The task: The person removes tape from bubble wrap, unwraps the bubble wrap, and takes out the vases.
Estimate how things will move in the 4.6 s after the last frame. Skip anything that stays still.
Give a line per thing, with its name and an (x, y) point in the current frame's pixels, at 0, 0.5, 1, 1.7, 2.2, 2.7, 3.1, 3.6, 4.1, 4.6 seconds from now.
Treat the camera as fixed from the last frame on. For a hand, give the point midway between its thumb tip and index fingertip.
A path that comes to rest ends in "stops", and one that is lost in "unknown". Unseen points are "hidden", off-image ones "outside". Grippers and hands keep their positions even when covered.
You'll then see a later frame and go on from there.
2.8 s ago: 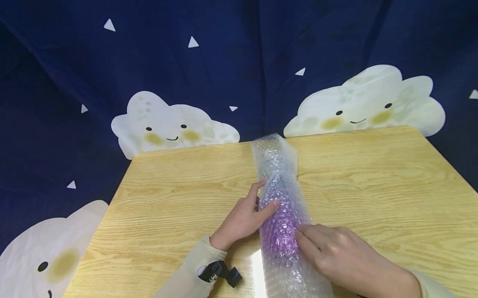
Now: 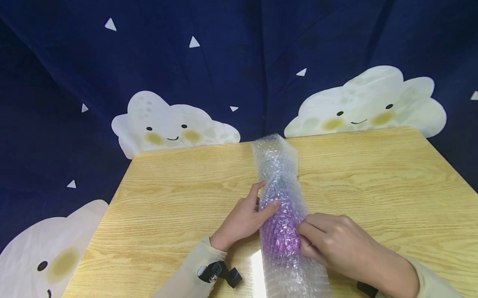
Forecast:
right hand: (301, 237) (303, 237) (299, 241) (299, 236) (300, 236) (301, 235) (302, 232) (302, 228) (303, 225) (305, 229)

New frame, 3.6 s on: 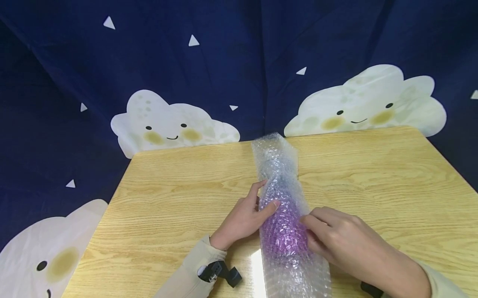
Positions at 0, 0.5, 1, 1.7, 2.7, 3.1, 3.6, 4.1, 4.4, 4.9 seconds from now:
right hand: (302, 228) (303, 224) (305, 229) (315, 230) (316, 232) (311, 231) (315, 228) (326, 217) (329, 209) (322, 193)

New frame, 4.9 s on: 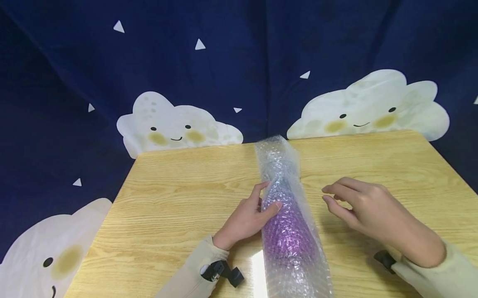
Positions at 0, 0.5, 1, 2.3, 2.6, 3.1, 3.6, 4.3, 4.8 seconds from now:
left hand: (277, 192) (277, 191) (277, 192) (277, 191) (277, 191) (271, 182) (275, 170) (284, 169) unknown
right hand: (324, 195) (317, 192) (312, 183) (286, 175) stops

